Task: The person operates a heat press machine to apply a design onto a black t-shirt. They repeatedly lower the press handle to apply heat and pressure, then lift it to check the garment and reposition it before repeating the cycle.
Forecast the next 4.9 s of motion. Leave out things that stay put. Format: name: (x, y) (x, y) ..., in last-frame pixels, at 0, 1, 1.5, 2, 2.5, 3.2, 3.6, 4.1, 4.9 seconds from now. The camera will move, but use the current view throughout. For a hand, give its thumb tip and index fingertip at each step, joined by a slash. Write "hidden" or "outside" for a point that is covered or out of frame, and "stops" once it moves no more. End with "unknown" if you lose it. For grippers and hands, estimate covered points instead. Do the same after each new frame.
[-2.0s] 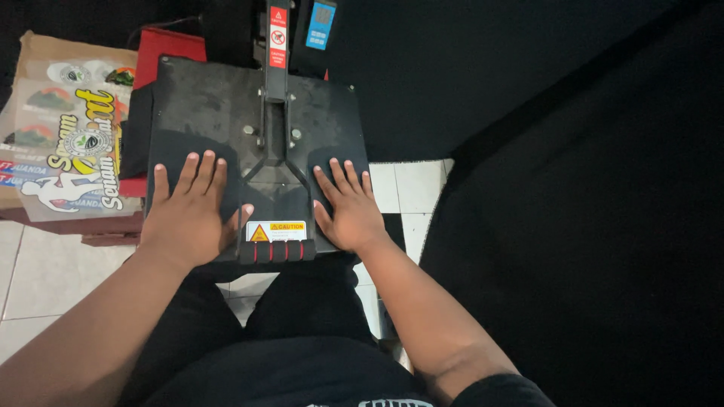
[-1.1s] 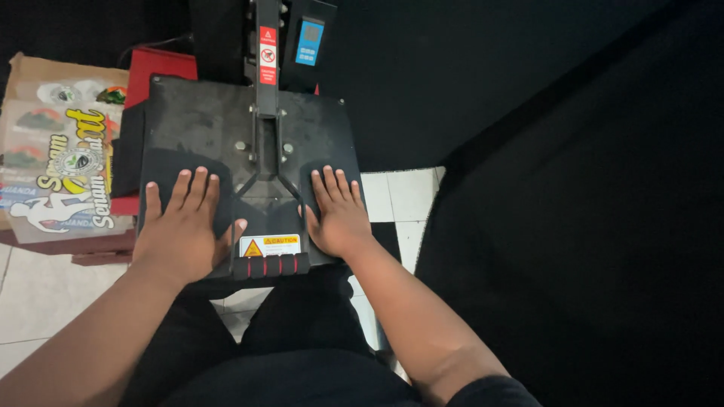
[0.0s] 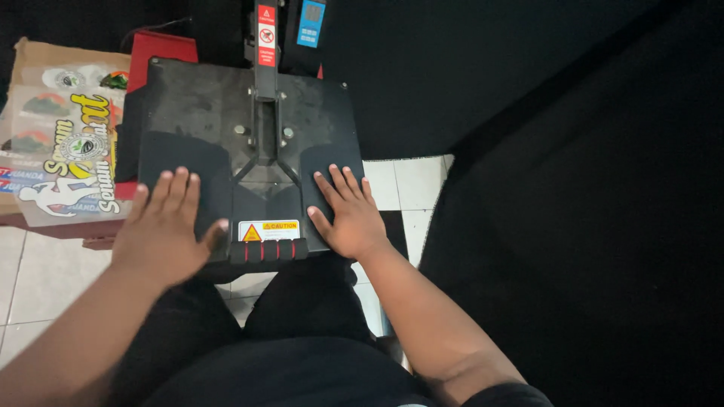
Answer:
left hand: (226, 221)/(195, 177) (222, 204)/(199, 163) (232, 214)/(199, 166) (208, 217)/(211, 202) (296, 260)/(274, 254) (297, 259)/(279, 252) (289, 260)/(279, 248) (301, 265)/(288, 239) (266, 274)/(256, 238)
right hand: (310, 208)/(318, 174) (255, 262)/(260, 240) (253, 260)/(260, 242) (310, 188)/(328, 155) (340, 154)/(360, 142) (313, 198)/(321, 164) (304, 200)/(313, 168) (306, 203)/(312, 167) (356, 228)/(352, 226)

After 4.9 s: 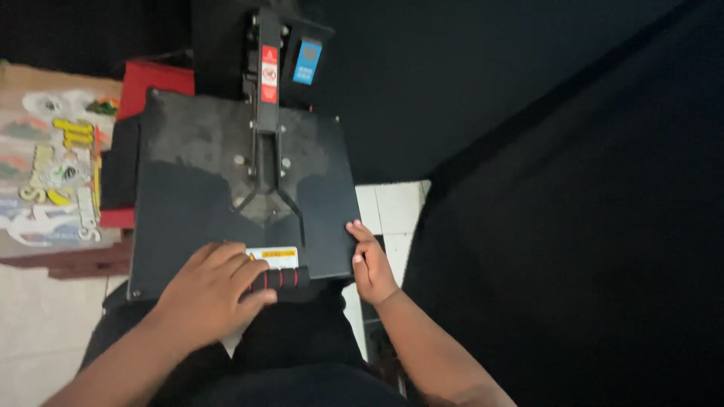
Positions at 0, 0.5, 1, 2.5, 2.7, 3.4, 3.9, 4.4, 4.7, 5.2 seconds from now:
black heat press top plate with lever handle: (248, 183) (250, 186) (251, 185) (262, 127) (259, 131) (244, 110) stops
left hand: (272, 301)/(263, 265) (269, 304)/(264, 258) (144, 283)/(161, 264) (71, 115)/(110, 124) (33, 160)/(49, 119) (188, 270)/(185, 238) (144, 243)/(136, 224) (90, 261)/(94, 225) (85, 224)/(89, 212) (79, 189)/(57, 191)
right hand: (358, 255)/(353, 252) (365, 263)/(360, 262) (365, 264)/(354, 258) (425, 156)/(411, 156) (431, 167)/(424, 162) (288, 253)/(283, 229) (326, 226)/(338, 208) (357, 216)/(355, 218) (359, 210)/(348, 218) (365, 198)/(367, 196)

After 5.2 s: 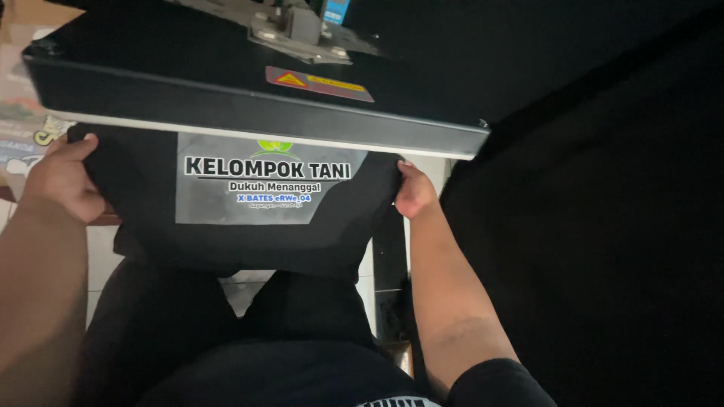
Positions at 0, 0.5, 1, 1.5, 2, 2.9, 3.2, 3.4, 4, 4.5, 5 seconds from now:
black heat press top plate with lever handle: (275, 66) (275, 66) (275, 66) (275, 66) (275, 66) (275, 66) (275, 66) (275, 66) (275, 61) (274, 109) (270, 122)
left hand: (91, 133)/(69, 133) (97, 154)/(71, 145) (193, 216)/(188, 183) (191, 218)/(174, 178) (193, 219)/(176, 179) (192, 219)/(177, 179) (193, 219)/(175, 176) (170, 208)/(163, 177) outside/(18, 94) (146, 127)/(83, 170) (158, 187)/(124, 220)
right hand: (398, 162)/(400, 160) (393, 177)/(394, 169) (309, 226)/(304, 201) (308, 225)/(306, 201) (309, 226)/(309, 200) (318, 226)/(322, 195) (362, 221)/(367, 194) (387, 206)/(391, 191) (457, 118)/(448, 124) (422, 160)/(427, 164) (387, 205)/(396, 207)

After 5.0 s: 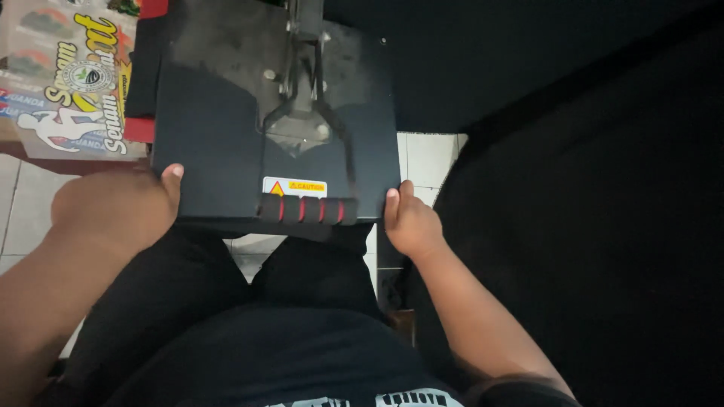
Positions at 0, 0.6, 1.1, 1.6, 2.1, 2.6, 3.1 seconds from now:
left hand: (172, 167)/(139, 199) (176, 177)/(141, 196) (260, 154)/(228, 106) (253, 150)/(224, 99) (253, 158)/(225, 100) (254, 187)/(225, 132) (258, 151)/(229, 96)
right hand: (392, 196)/(400, 199) (388, 198)/(397, 192) (335, 161)/(352, 124) (333, 162)/(354, 118) (330, 165)/(341, 126) (344, 204)/(355, 167) (342, 155)/(341, 131)

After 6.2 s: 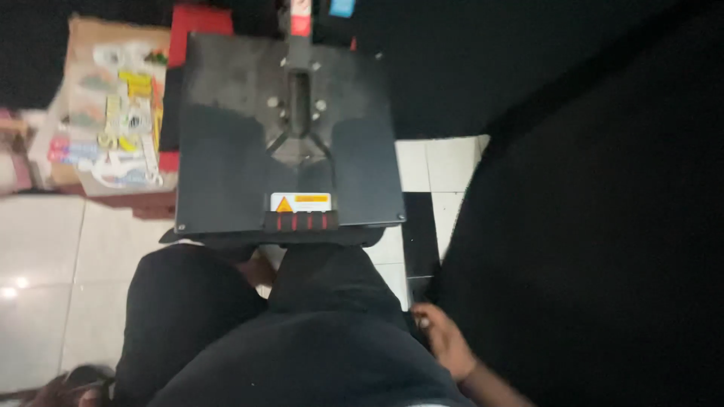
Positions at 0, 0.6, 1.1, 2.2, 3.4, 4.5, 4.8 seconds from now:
left hand: (93, 392)/(42, 369) (241, 182)/(218, 146) (240, 175)/(215, 137) (240, 179)/(211, 142) (233, 166)/(205, 132) (228, 167)/(202, 135) (225, 166)/(207, 141)
right hand: (433, 323)/(414, 310) (329, 200)/(344, 165) (323, 179)/(339, 145) (329, 171)/(352, 137) (325, 201)/(338, 164) (275, 234)/(282, 218) (269, 234)/(278, 216)

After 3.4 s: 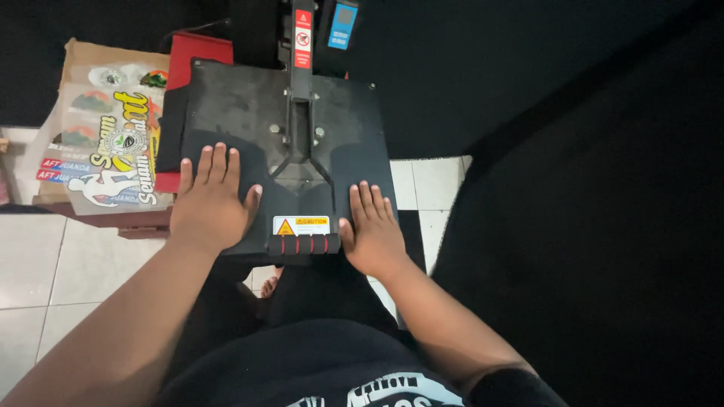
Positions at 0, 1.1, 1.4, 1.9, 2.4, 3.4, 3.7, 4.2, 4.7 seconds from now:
left hand: (258, 187)/(232, 154) (254, 188)/(229, 157) (251, 187)/(234, 163) (251, 193)/(235, 202) (253, 198)/(251, 183) (332, 261)/(312, 235) (342, 261)/(322, 230) (215, 249)/(222, 226) (197, 254)/(206, 231)
right hand: (342, 222)/(355, 189) (293, 252)/(301, 237) (289, 252)/(298, 235) (260, 267)/(278, 237) (339, 210)/(340, 173) (402, 240)/(398, 242) (405, 242)/(399, 240) (406, 243)/(396, 229) (401, 238)/(393, 232)

